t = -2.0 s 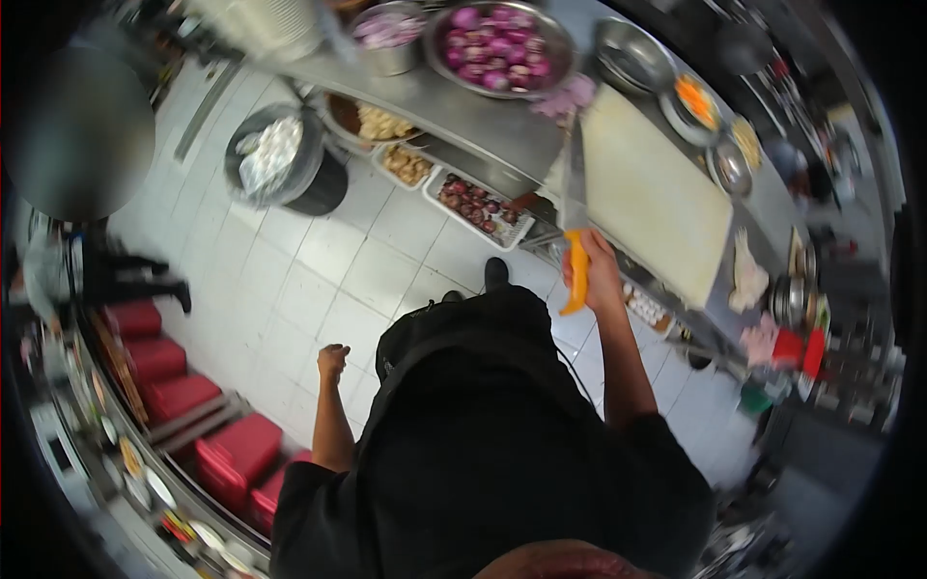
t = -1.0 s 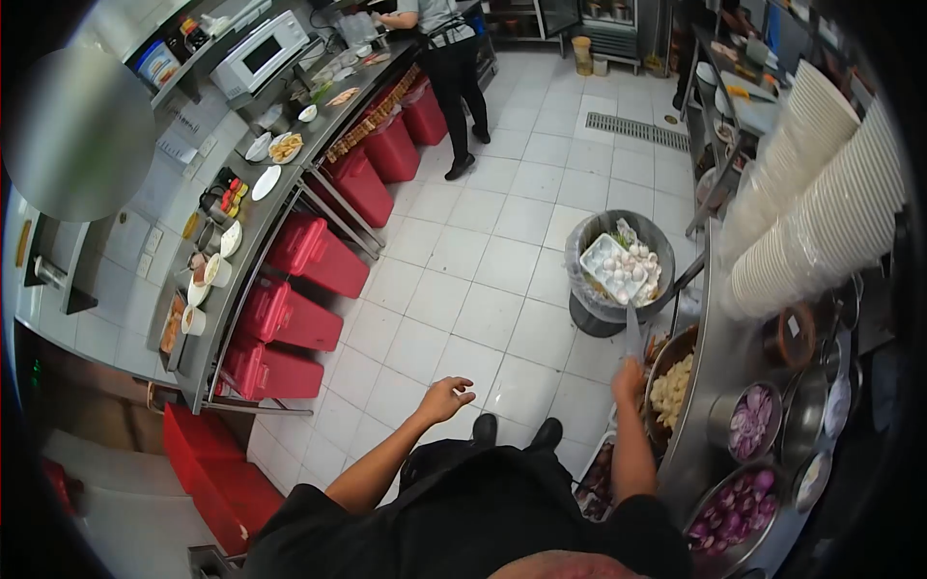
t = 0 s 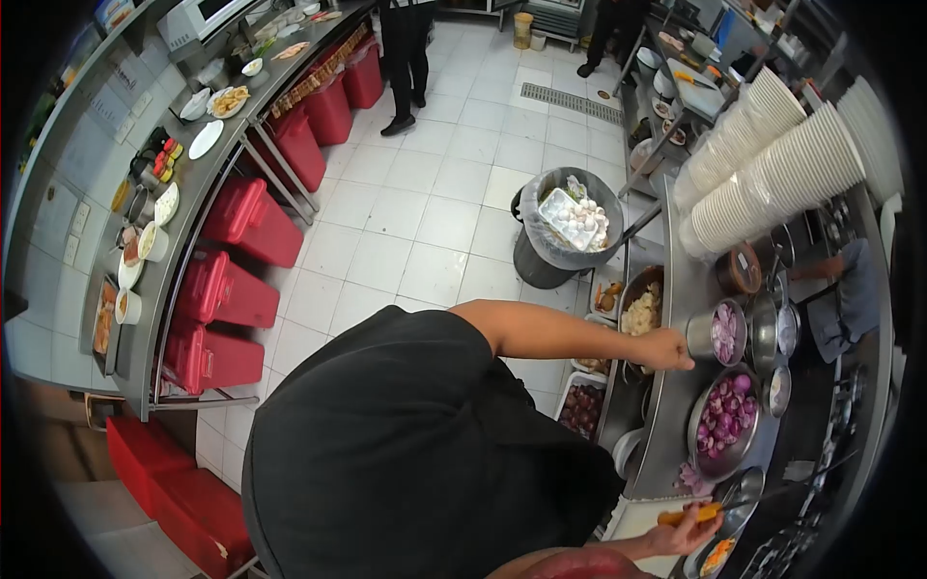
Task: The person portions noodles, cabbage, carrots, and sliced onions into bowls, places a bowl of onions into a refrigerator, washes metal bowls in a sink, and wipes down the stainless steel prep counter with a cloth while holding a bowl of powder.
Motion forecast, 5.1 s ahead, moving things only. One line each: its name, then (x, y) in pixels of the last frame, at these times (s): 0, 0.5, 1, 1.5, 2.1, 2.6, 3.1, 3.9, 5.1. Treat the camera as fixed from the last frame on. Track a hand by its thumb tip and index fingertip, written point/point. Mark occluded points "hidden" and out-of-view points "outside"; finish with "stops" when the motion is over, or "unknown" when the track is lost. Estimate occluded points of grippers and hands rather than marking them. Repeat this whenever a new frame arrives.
orange-handled knife: (724, 507) outside outside (651, 578) (674, 572) stops
metal colander of peeled red onions: (726, 420) (726, 420) (724, 422) (706, 428) (640, 415) (598, 373) (684, 425) (711, 428) (707, 439)
metal pot of sliced onions: (720, 333) (720, 333) (720, 333) (720, 333) (720, 333) (720, 333) (720, 333) (720, 333) (699, 322)
metal bowl (white powder bowl): (786, 329) (786, 329) (786, 329) (786, 329) (786, 329) (786, 329) (786, 329) (785, 330) outside
left hand: (691, 368)/(674, 362) (716, 388)/(704, 383) (714, 426)/(705, 418) (682, 429)/(685, 425) (604, 400)/(611, 397) (553, 349)/(563, 343) (658, 400)/(668, 392) (710, 413)/(696, 398) (683, 314)/(681, 312)
right hand: (699, 510)/(720, 509) outside outside outside (635, 499)/(611, 485) (605, 465)/(602, 459) (763, 456)/(760, 452) (788, 346)/(785, 350) outside

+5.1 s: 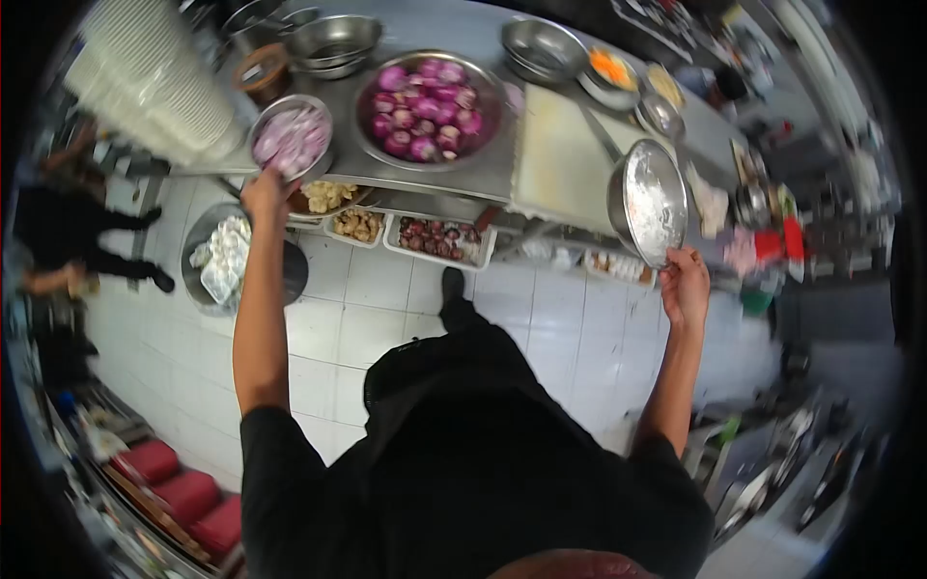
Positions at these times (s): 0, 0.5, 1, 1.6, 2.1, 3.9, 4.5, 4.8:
metal pot of sliced onions: (291, 140) (420, 275) (699, 318) (770, 324) (796, 339) (815, 285) (821, 269) (824, 263)
metal bowl (white powder bowl): (650, 203) (722, 322) (751, 404) (771, 411) (777, 426) (805, 410) (813, 400) (813, 400)
left hand: (276, 169)/(277, 169) (395, 307)/(397, 305) (693, 332)/(693, 328) (772, 323)/(773, 321) (799, 335)/(799, 335) (817, 286)/(816, 286) (822, 270)/(822, 270) (826, 267)/(825, 267)
right hand: (673, 247)/(681, 247) (712, 355)/(714, 356) (737, 427)/(737, 430) (767, 429)/(768, 431) (777, 441)/(778, 447) (803, 406)/(799, 411) (841, 330)/(841, 331) (860, 265)/(862, 267)

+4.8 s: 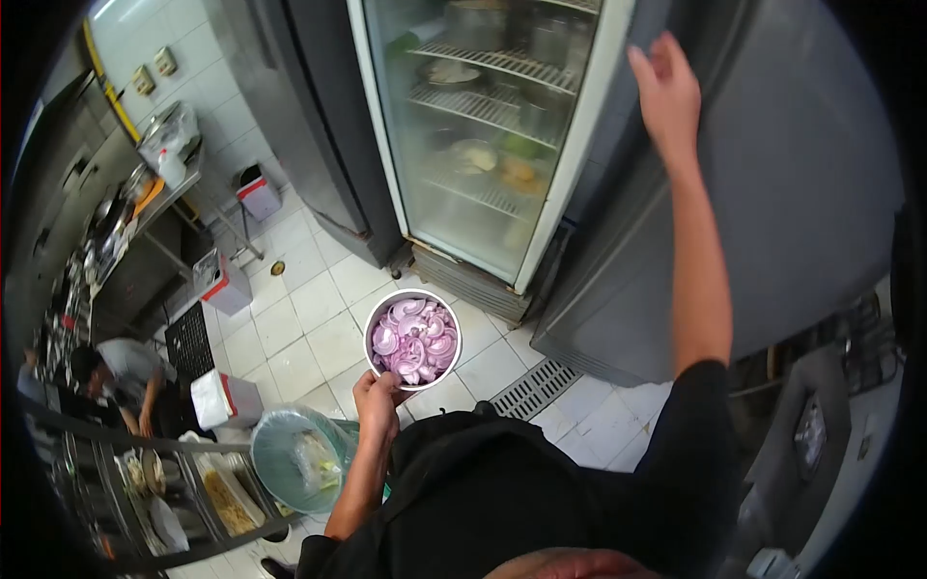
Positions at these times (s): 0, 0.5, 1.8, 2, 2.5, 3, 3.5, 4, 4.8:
metal pot of sliced onions: (413, 339) (454, 328) (465, 106) (481, 94) (497, 95) (499, 95) (499, 95) hidden hidden
glass refrigerator door: (482, 130) (496, 126) (269, 134) (269, 134) (269, 134) (269, 134) (302, 139) hidden hidden
left hand: (393, 377)/(394, 374) (426, 362)/(425, 360) (441, 108)/(443, 111) (461, 88)/(463, 91) (471, 72)/(472, 83) (382, 337)/(370, 337) (382, 317)/(360, 308) (614, 392)/(614, 384) unknown
right hand: (636, 57)/(664, 44) outside (420, 146)/(442, 74) (511, 189)/(540, 151) (540, 307)/(555, 295) (618, 398)/(630, 386) (681, 443)/(686, 436) (716, 513)/(717, 512) outside

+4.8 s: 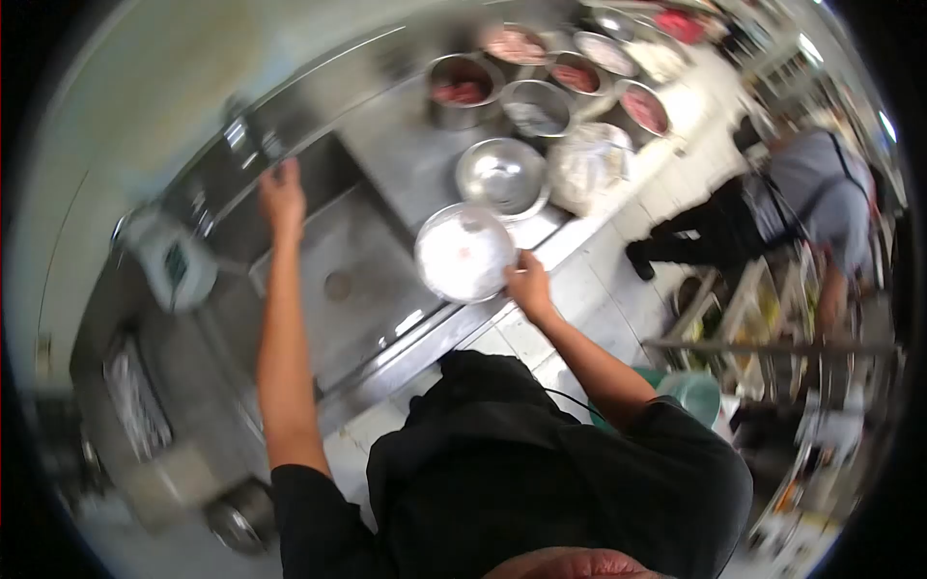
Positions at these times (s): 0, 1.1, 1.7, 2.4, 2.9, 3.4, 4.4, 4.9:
metal bowl (white powder bowl): (465, 253) (328, 258) (336, 254) (321, 234) (338, 224) (337, 226) (318, 234) (338, 218)
left hand: (291, 159)/(273, 170) (298, 265)/(291, 259) (302, 267)/(296, 260) (290, 231)/(284, 216) (295, 237)/(290, 226) (305, 243)/(295, 236) (290, 262)/(282, 258) (312, 221)/(307, 204)
right hand: (506, 268)/(513, 256) (302, 177)/(300, 169) (320, 271)/(326, 258) (326, 268)/(328, 256) (321, 246)/(327, 239) (306, 198)/(321, 189) (329, 269)/(335, 262) (328, 262)/(320, 263)

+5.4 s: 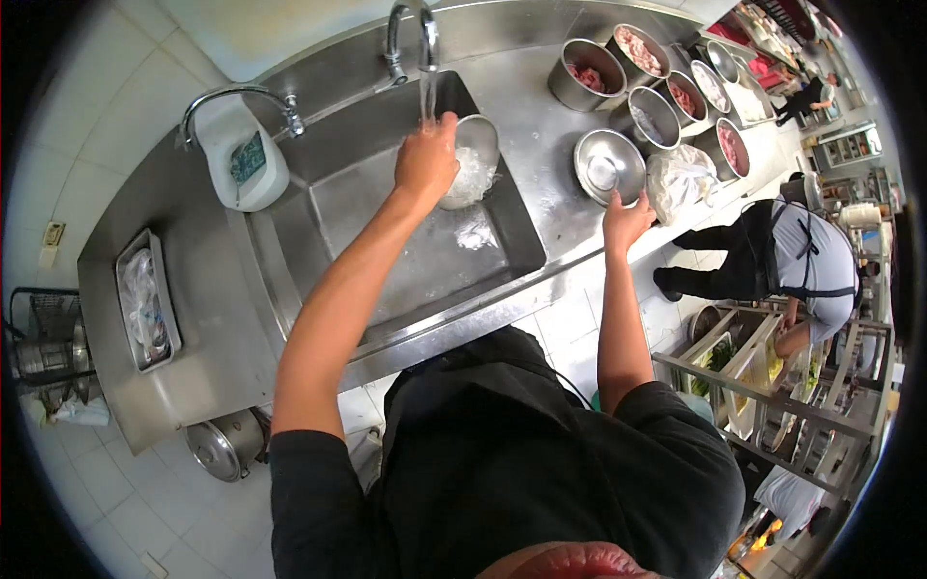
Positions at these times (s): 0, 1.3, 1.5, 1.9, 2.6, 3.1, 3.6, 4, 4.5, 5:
metal bowl (white powder bowl): (468, 161) (533, 106) (533, 106) (533, 106) (533, 106) (533, 106) (530, 108) (460, 134) (442, 174) (440, 170)
empty metal bowl: (608, 166) (495, 155) (459, 157) (489, 175) (322, 237) (427, 256) hidden hidden hidden hidden
empty metal bowl: hidden (614, 174) (614, 174) (609, 174) (405, 188) (503, 241) (586, 183) (594, 165) stops
left hand: (443, 142)/(446, 130) (453, 157)/(452, 157) (416, 153)/(413, 143) (461, 166)/(473, 151) (309, 235)/(299, 213) (403, 257)/(391, 245) (522, 124)/(492, 132) (444, 168)/(434, 170) (420, 211)/(411, 211) (411, 179)/(403, 169)
right hand: (612, 190)/(634, 190) (549, 141)/(556, 123) (535, 155)/(537, 147) (619, 203)/(638, 207) (440, 176)/(446, 170) (547, 218)/(549, 204) (610, 207)/(625, 194) (467, 136)/(461, 129) (438, 198)/(430, 191) (430, 154)/(424, 154)

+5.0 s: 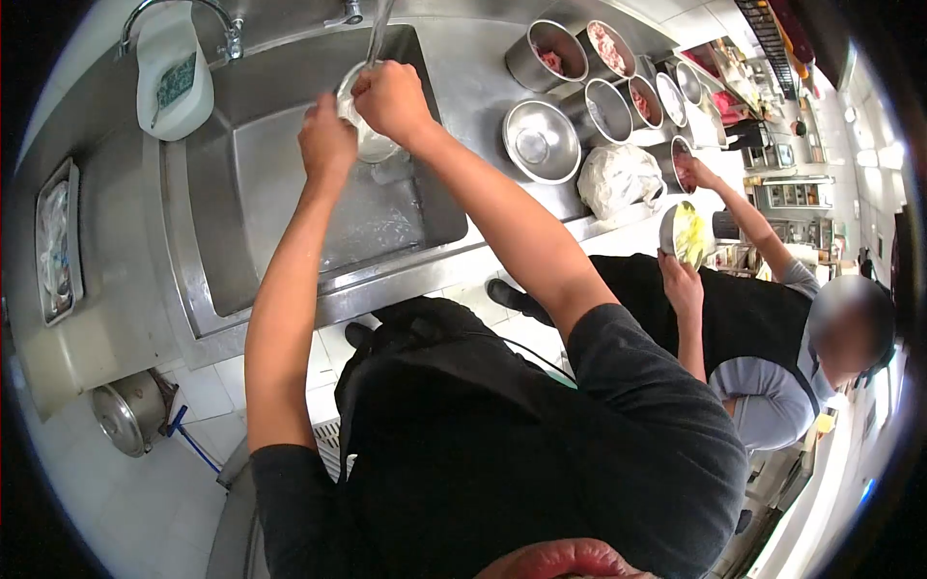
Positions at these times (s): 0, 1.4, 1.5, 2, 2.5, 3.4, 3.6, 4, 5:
metal bowl (white powder bowl): (371, 116) (335, 509) (360, 496) (506, 470) (533, 483) (592, 444) (597, 426) (610, 405) (655, 379)
left hand: (337, 120)/(332, 107) (353, 490)/(346, 484) (391, 488)/(384, 482) (523, 467)/(525, 462) (544, 474)/(545, 472) (592, 445)/(593, 440) (595, 428)/(598, 421) (610, 401)/(611, 397) (656, 379)/(655, 376)
right hand: (365, 92)/(358, 92) (345, 24)/(354, 7) (330, 59)/(342, 49) (153, 416)/(146, 416) (330, 501)/(324, 502) (422, 527)/(422, 524) (444, 533)/(444, 530) (454, 502)/(455, 501) (552, 476)/(549, 473)

